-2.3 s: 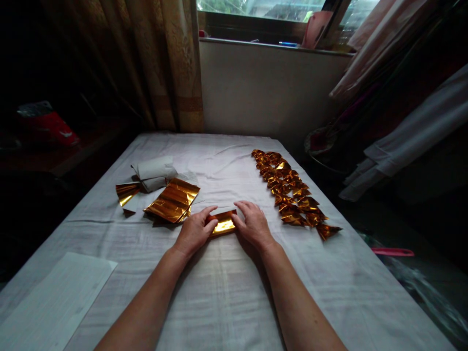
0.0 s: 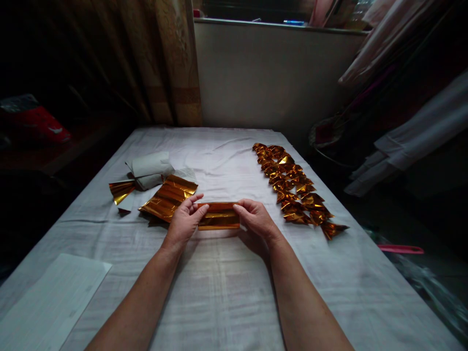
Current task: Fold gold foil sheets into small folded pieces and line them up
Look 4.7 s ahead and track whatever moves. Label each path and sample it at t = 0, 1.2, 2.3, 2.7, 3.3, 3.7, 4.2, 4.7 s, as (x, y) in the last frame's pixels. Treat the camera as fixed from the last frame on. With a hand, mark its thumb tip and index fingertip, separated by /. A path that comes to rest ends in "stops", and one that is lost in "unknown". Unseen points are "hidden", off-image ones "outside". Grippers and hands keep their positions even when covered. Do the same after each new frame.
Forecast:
left hand: (211, 206)/(203, 195) (212, 207)/(205, 207) (209, 212)/(207, 215) (208, 215)/(207, 203) (209, 218)/(210, 219) stops
right hand: (232, 206)/(236, 215) (232, 207)/(234, 216) (234, 208)/(234, 217) (233, 210)/(231, 216) (233, 211)/(233, 211) (219, 222)/(220, 225) (216, 232)/(221, 233) (237, 227)/(241, 230)

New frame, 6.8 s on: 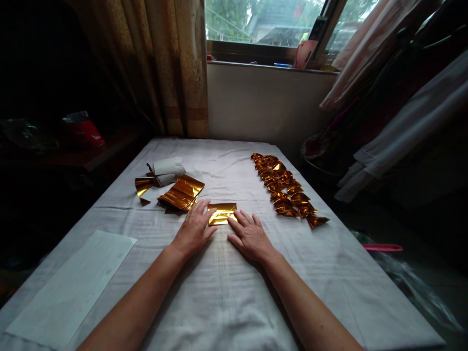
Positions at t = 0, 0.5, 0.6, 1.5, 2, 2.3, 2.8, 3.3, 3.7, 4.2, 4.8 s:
left hand: (211, 225)/(215, 210) (218, 226)/(217, 227) (218, 225)/(217, 227) (214, 215)/(212, 221) (214, 216)/(212, 218) (218, 221)/(224, 218) (228, 233)/(230, 220) (229, 232)/(229, 220) (228, 231)/(229, 220) (230, 233)/(231, 219) (224, 235)/(225, 221)
right hand: (228, 235)/(227, 219) (232, 226)/(231, 222) (232, 224)/(230, 222) (235, 214)/(237, 218) (235, 214)/(238, 218) (235, 214)/(238, 217) (235, 213)/(238, 217) (232, 216)/(235, 212) (239, 215)/(236, 212) (239, 216)/(233, 212) (233, 228)/(234, 214)

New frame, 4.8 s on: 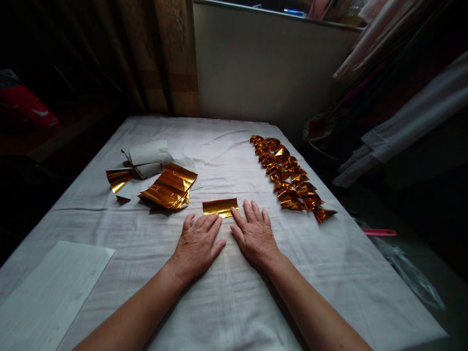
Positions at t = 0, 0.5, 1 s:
left hand: (223, 237)/(223, 220) (211, 237)/(213, 225) (219, 235)/(221, 219)

